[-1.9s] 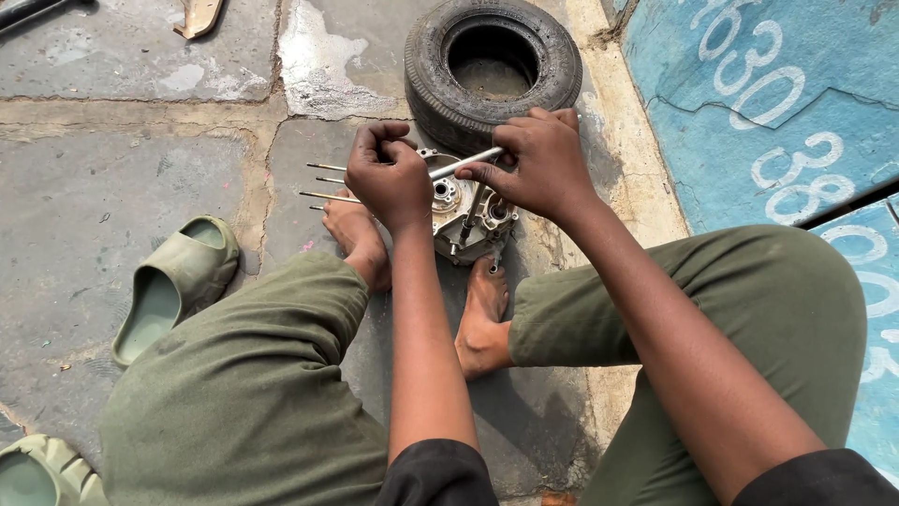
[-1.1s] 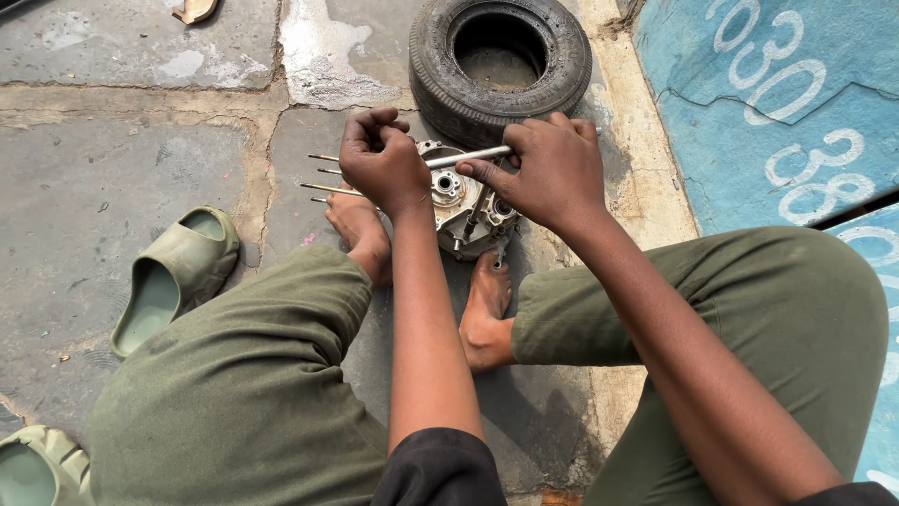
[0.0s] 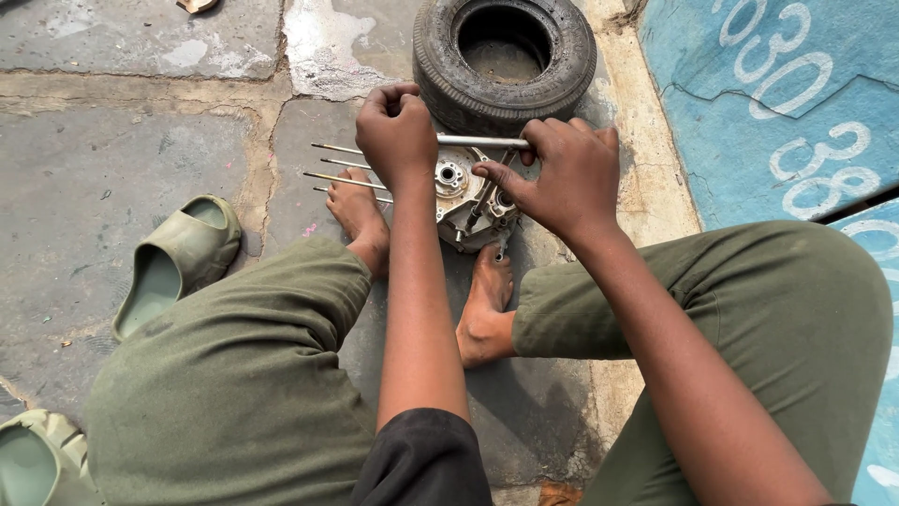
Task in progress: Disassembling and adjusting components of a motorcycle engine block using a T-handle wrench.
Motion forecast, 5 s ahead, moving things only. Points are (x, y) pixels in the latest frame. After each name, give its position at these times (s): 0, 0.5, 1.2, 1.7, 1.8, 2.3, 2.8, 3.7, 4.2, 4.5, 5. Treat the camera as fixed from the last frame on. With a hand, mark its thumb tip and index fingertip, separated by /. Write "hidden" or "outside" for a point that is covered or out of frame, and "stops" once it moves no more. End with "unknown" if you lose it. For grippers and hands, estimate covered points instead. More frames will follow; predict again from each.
steel T-handle wrench: (492, 142) (520, 132) (515, 173) (531, 172) (533, 169) (537, 176) (531, 173) (492, 159) (511, 139) (514, 125) (493, 121)
silver engine crankcase with long studs: (458, 194) (463, 195) (458, 219) (466, 224) (467, 222) (470, 224) (454, 219) (446, 218) (447, 218) (451, 212) (445, 217)
left hand: (404, 101)/(415, 93) (370, 156)/(379, 156) (422, 260)/(385, 217) (448, 277)/(396, 233) (452, 277)/(397, 236) (454, 276)/(397, 237) (458, 272)/(395, 249) (453, 276)/(390, 254) (453, 276)/(392, 263) (457, 268)/(396, 257) (463, 273)/(400, 263)
right hand: (475, 174)/(536, 171) (501, 141)/(533, 153) (477, 193)/(543, 182) (498, 188)/(557, 177) (499, 186)/(564, 177) (504, 193)/(569, 176) (503, 200)/(549, 162) (469, 130)/(505, 136) (502, 90)/(517, 126) (499, 85)/(517, 112) (476, 85)/(508, 112)

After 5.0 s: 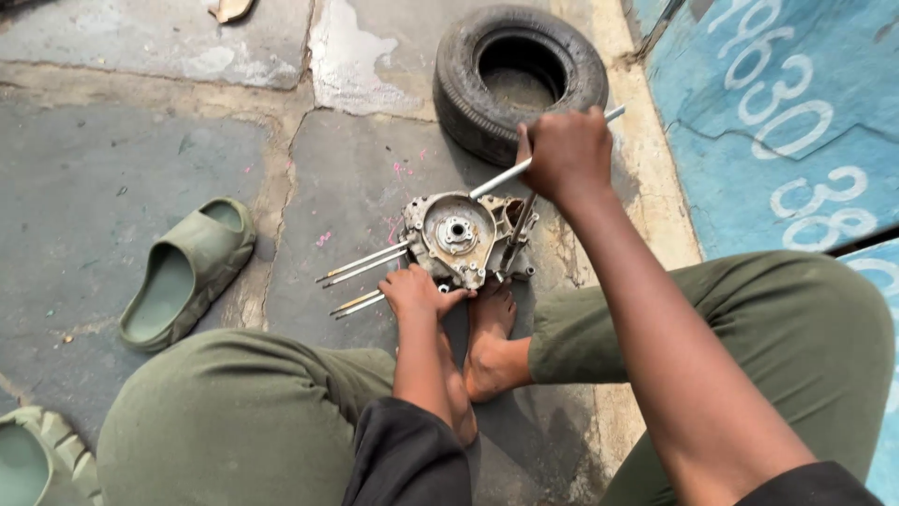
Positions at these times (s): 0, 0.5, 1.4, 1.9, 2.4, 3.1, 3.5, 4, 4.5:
steel T-handle wrench: (534, 162) (559, 203) (582, 202) (600, 198) (597, 207) (595, 207) (598, 206) (600, 204) (593, 202)
right hand: (523, 127)/(549, 156) (550, 209)/(551, 190) (559, 176)/(593, 184) (562, 182)/(613, 190) (554, 197)/(593, 190) (554, 192)/(586, 187) (556, 190)/(589, 185) (558, 180)/(591, 179) (545, 170)/(582, 175)

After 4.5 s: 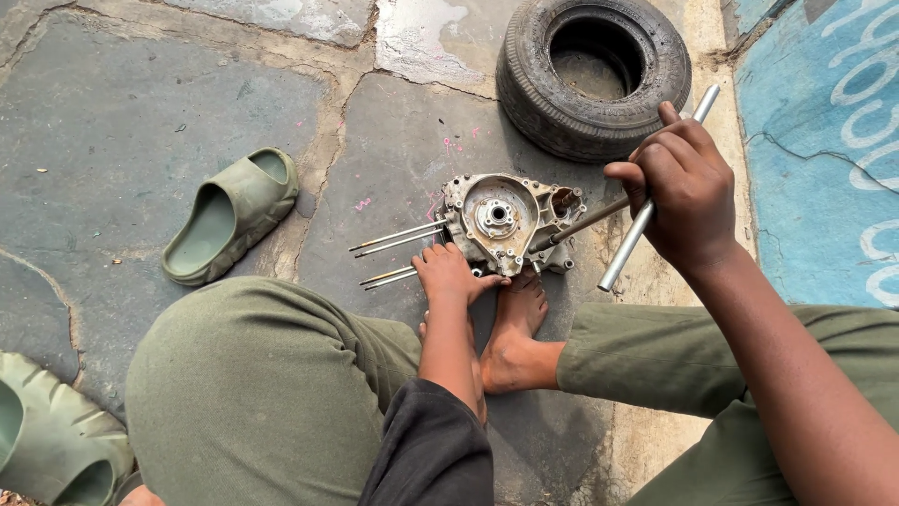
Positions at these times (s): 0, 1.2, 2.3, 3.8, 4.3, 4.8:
steel T-handle wrench: (649, 205) (611, 213) (599, 214) (627, 179) (591, 161) (601, 171)
left hand: (509, 285)/(444, 254) (508, 283)/(445, 253) (507, 283)/(444, 253) (506, 282)/(443, 248) (507, 219)/(504, 200) (549, 238)/(557, 225)
right hand: (600, 164)/(642, 173) (562, 177)/(601, 185) (550, 181)/(589, 182) (636, 189)/(618, 157) (623, 183)/(580, 178) (600, 170)/(609, 131)

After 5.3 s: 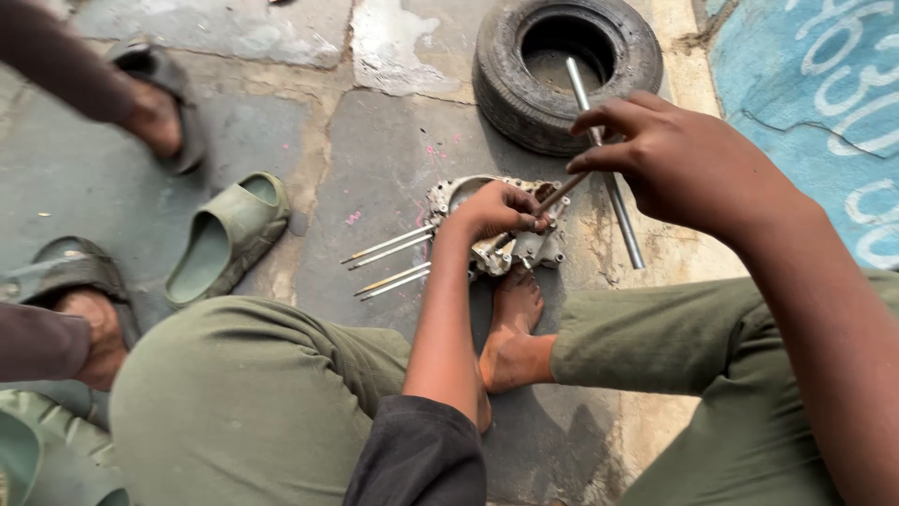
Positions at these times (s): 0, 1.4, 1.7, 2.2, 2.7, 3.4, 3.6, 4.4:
steel T-handle wrench: (598, 157) (530, 144) (546, 152) (559, 159) (564, 162) (563, 159) (561, 163) (561, 174)
left hand: (541, 231)/(545, 221) (553, 200)/(530, 219) (558, 207)/(525, 223) (563, 211)/(529, 226) (563, 212)/(535, 225) (561, 207)/(538, 221) (556, 209)/(536, 222) (555, 213)/(525, 227)
right hand: (624, 157)/(575, 163) (582, 183)/(548, 134) (603, 160)/(548, 137) (578, 169)/(531, 149) (567, 180)/(545, 125) (580, 165)/(541, 151) (571, 177)/(550, 146) (623, 173)/(530, 165)

